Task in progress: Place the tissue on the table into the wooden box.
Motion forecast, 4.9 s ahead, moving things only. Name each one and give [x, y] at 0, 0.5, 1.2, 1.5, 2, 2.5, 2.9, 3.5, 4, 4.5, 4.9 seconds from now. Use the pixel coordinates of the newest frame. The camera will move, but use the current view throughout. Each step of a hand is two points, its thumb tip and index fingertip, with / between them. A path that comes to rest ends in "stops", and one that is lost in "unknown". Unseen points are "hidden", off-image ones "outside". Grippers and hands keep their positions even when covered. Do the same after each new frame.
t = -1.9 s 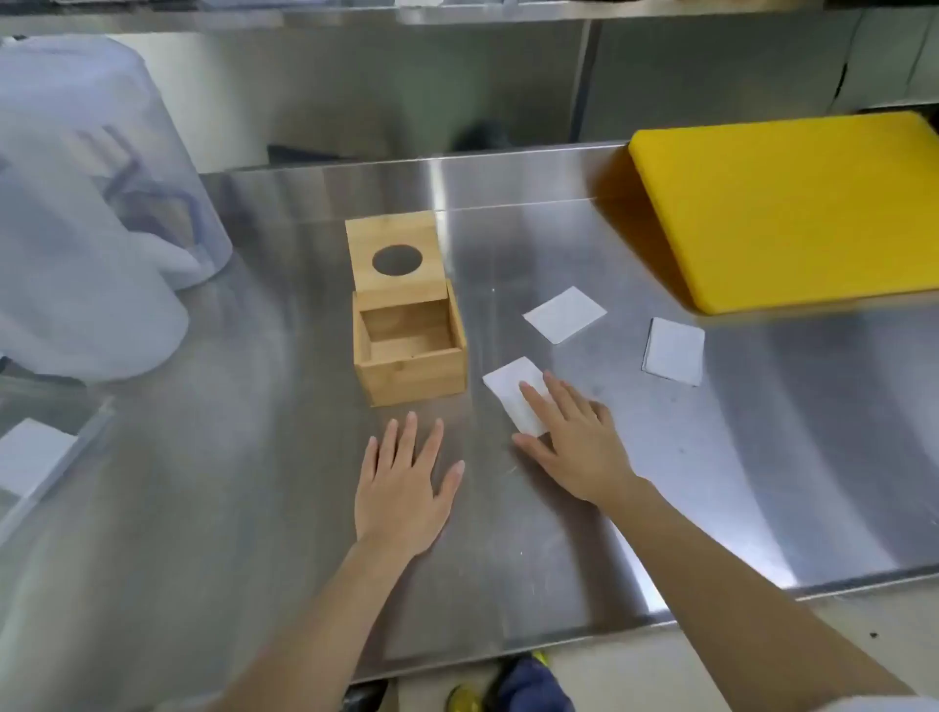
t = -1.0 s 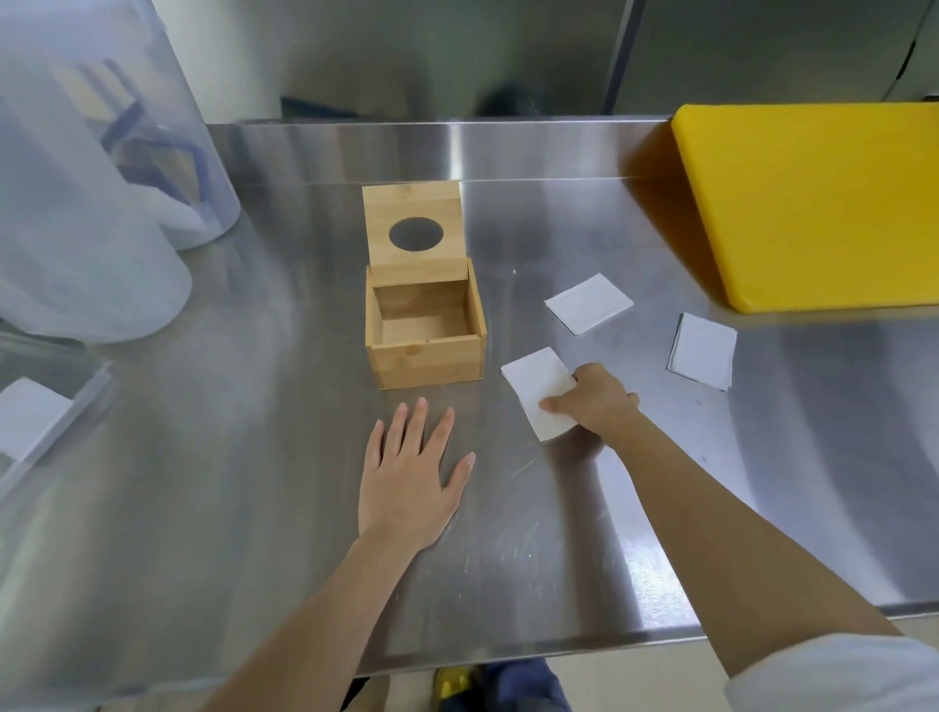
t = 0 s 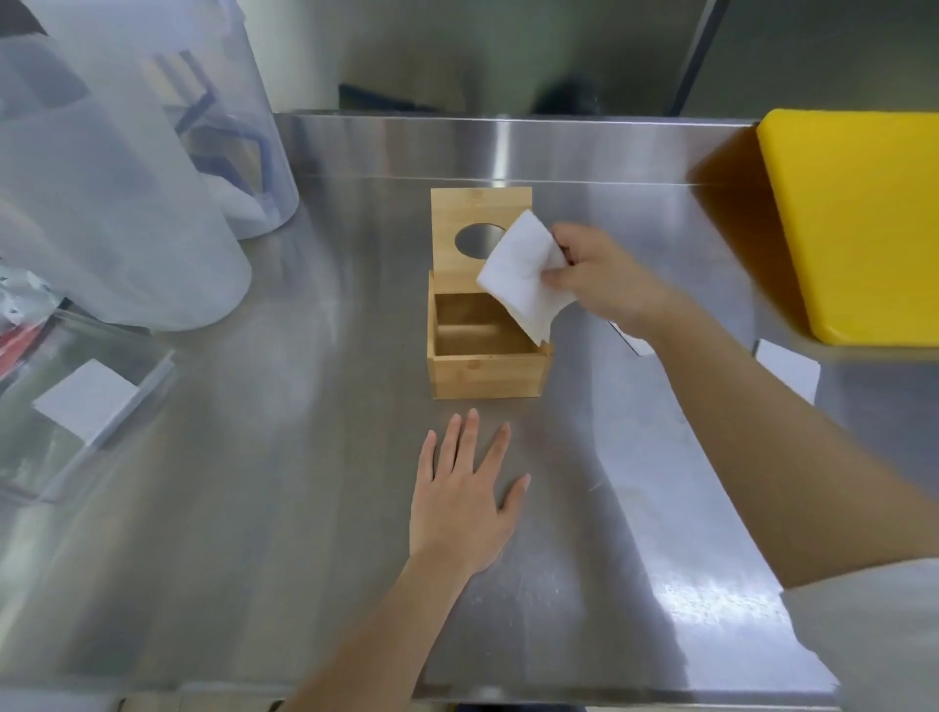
white folded tissue: [522, 275] [462, 341] [457, 352] [456, 351] [468, 350] [481, 349] [481, 349] [481, 349] [481, 349] hidden hidden
white folded tissue: [637, 342] [637, 342] [637, 342] [637, 342] [637, 342] [637, 342] [645, 333] [655, 346] [593, 292] [489, 339] [468, 346]
left hand: [524, 470]/[503, 414] [520, 476]/[499, 436] [519, 476]/[498, 439] [519, 475]/[498, 437] [518, 473]/[497, 439] [518, 474]/[497, 437] [519, 469]/[498, 426] [518, 471]/[496, 431] [520, 465]/[499, 418] [519, 475]/[496, 439] [518, 473]/[497, 437]
right hand: [549, 275]/[535, 273] [490, 330]/[484, 346] [473, 346]/[473, 355] [469, 340]/[460, 339] [454, 352]/[450, 370] [521, 268]/[516, 267] [641, 309]/[610, 293] [651, 334]/[636, 326] [595, 274]/[571, 282] [491, 323]/[489, 335] [471, 339]/[473, 343]

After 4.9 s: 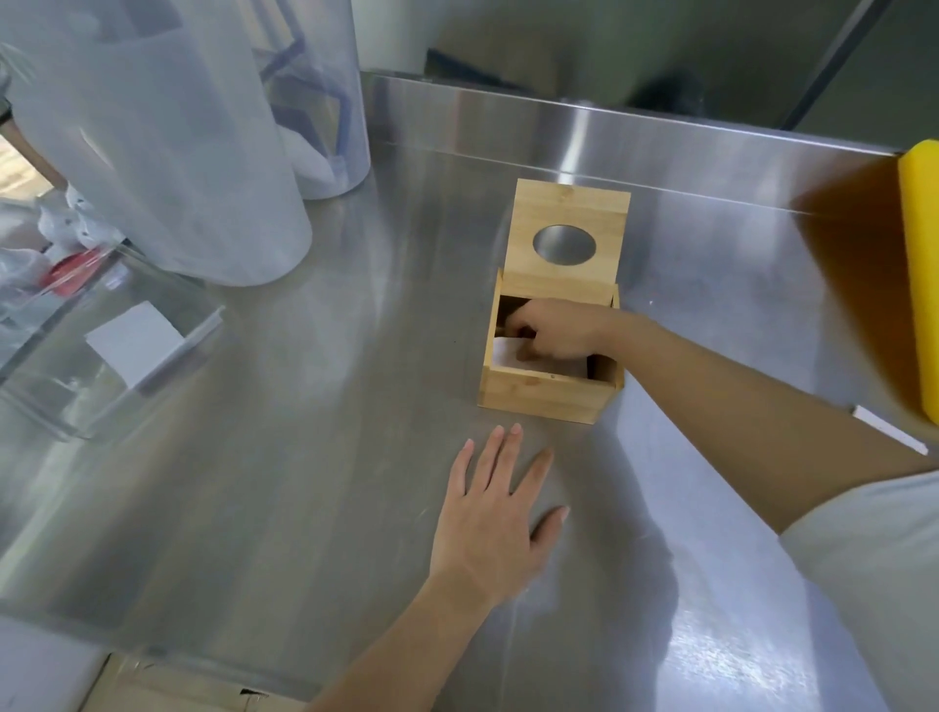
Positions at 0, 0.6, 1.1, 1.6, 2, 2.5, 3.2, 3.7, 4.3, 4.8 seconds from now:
white folded tissue: [891, 430] [891, 430] [891, 430] [891, 430] [891, 468] [865, 428] [589, 305] [541, 351] [521, 353] [520, 356]
right hand: [528, 349]/[532, 355] [523, 355]/[504, 330] [643, 322]/[627, 319] [823, 438]/[854, 437] [853, 464]/[910, 473] [867, 440]/[865, 426] [618, 296]/[608, 316] [571, 342]/[567, 349] [542, 342]/[528, 336] [545, 356]/[491, 357]

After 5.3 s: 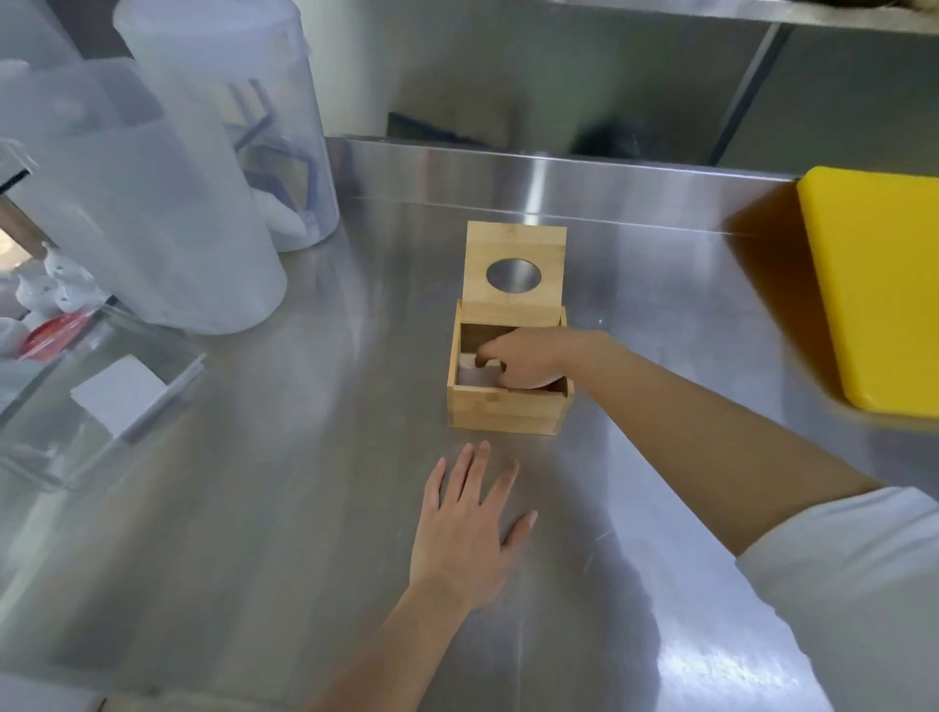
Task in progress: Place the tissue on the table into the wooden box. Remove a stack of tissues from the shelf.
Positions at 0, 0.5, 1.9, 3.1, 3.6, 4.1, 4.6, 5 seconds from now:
white folded tissue: [478, 374] [517, 373] stops
stack of white tissues: hidden outside outside [598, 61] [629, 8] [652, 46] [569, 222] [531, 300]
left hand: [524, 518]/[504, 484] [543, 418]/[537, 379] outside [587, 43]/[568, 75] outside/[580, 41] [605, 48]/[601, 70] [517, 205]/[522, 214] [479, 286]/[486, 294]
right hand: [503, 376]/[476, 363] [609, 240]/[589, 209] outside [615, 45]/[608, 65] outside/[644, 29] [678, 59]/[667, 76] [605, 225]/[598, 239] [564, 298]/[566, 311]

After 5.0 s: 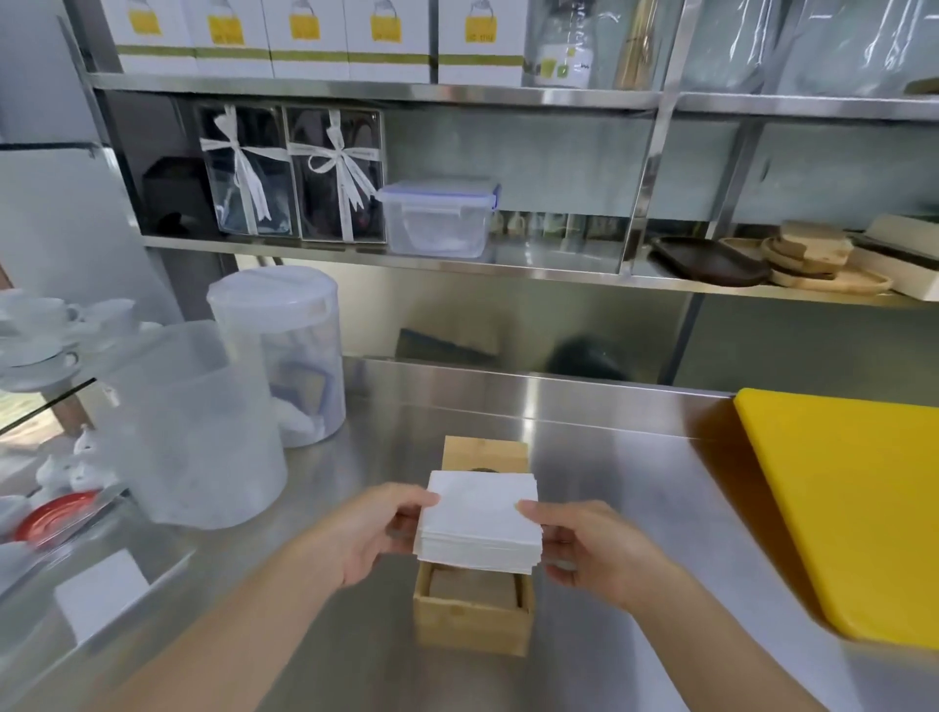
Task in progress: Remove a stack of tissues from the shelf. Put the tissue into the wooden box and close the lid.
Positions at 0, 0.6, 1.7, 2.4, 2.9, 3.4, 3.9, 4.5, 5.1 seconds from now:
stack of white tissues: [480, 520] [468, 538] [465, 552] [464, 565] [468, 568] [466, 561] [470, 569] stops
left hand: [440, 502]/[445, 511] [445, 498]/[439, 510] [465, 541]/[449, 544] [455, 549]/[437, 560] [453, 546]/[448, 542] [442, 540]/[444, 534] [465, 582]/[468, 568] [456, 578]/[467, 557] [442, 573]/[451, 561]
right hand: [513, 515]/[516, 526] [503, 531]/[517, 530] [496, 550]/[535, 564] [507, 566]/[518, 576] [504, 554]/[516, 560] [516, 557]/[522, 556] [495, 578]/[496, 571] [518, 574]/[510, 566] [519, 569]/[519, 573]

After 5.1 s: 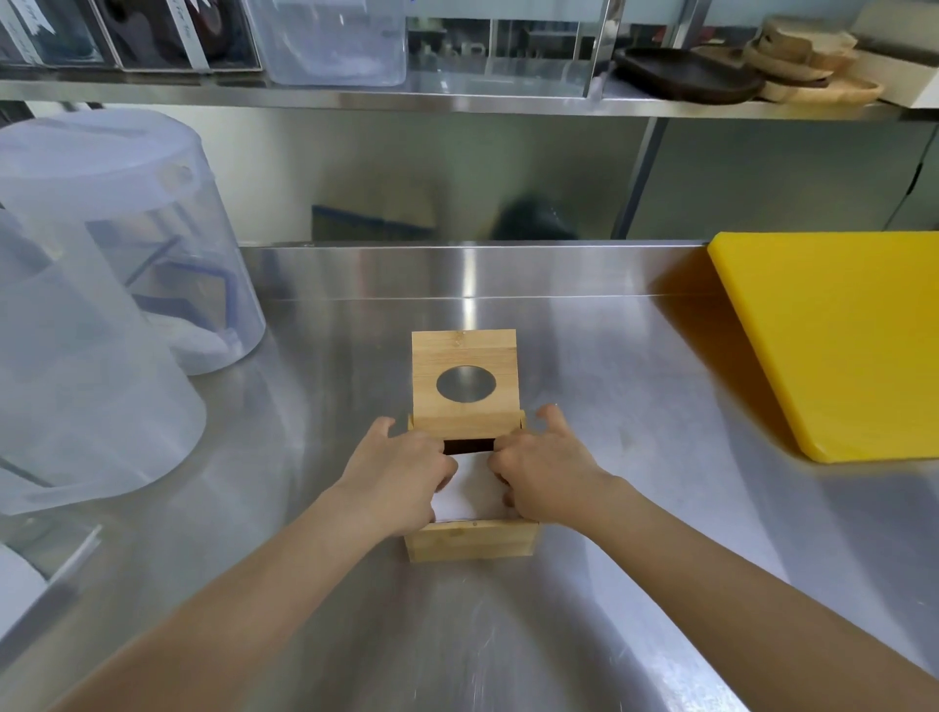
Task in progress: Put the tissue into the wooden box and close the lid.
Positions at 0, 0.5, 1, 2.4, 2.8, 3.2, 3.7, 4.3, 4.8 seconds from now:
wooden box lid with oval hole: [465, 385] [465, 385] [467, 383] [468, 468] stops
left hand: [428, 491]/[436, 474] [462, 457]/[449, 449] [421, 432]/[427, 402] [434, 501]/[446, 442] [499, 492]/[444, 395] [503, 500]/[444, 403] [491, 503]/[449, 403] [496, 497]/[453, 405] [504, 493]/[450, 403]
right hand: [515, 470]/[516, 475] [515, 434]/[508, 430] [516, 426]/[509, 405] [521, 489]/[482, 436] [495, 458]/[488, 425] [488, 441]/[489, 436] [477, 482]/[449, 447] [456, 454]/[454, 426] [490, 477]/[481, 472]

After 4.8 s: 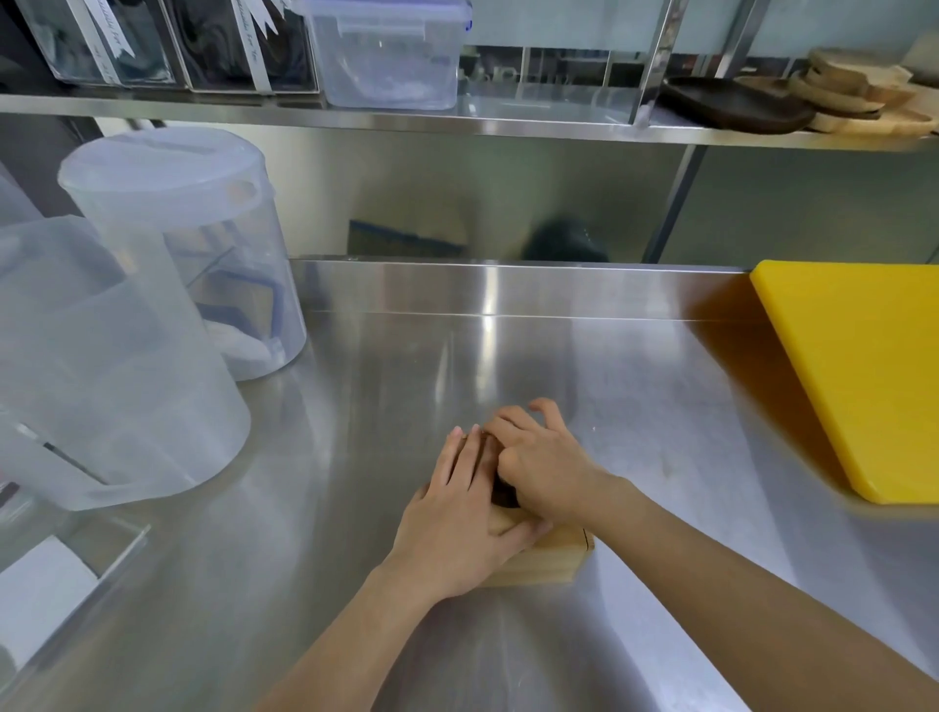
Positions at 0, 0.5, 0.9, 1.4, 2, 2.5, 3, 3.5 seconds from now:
stack of white tissues: hidden [504, 491] [508, 493] [513, 495] [516, 490] [521, 485] [525, 479] [523, 475]
left hand: [552, 517]/[495, 422] [551, 518]/[499, 428] [538, 520]/[520, 479] [524, 520]/[504, 503] [518, 500]/[505, 498] [512, 479]/[509, 489] [511, 479]/[502, 486] [495, 461]/[490, 478]
right hand: [532, 499]/[524, 494] [529, 491]/[534, 506] [525, 493]/[530, 506] [517, 487]/[512, 492] [529, 497]/[534, 505] [526, 479]/[539, 473] [535, 452]/[542, 458] [536, 439]/[541, 449]

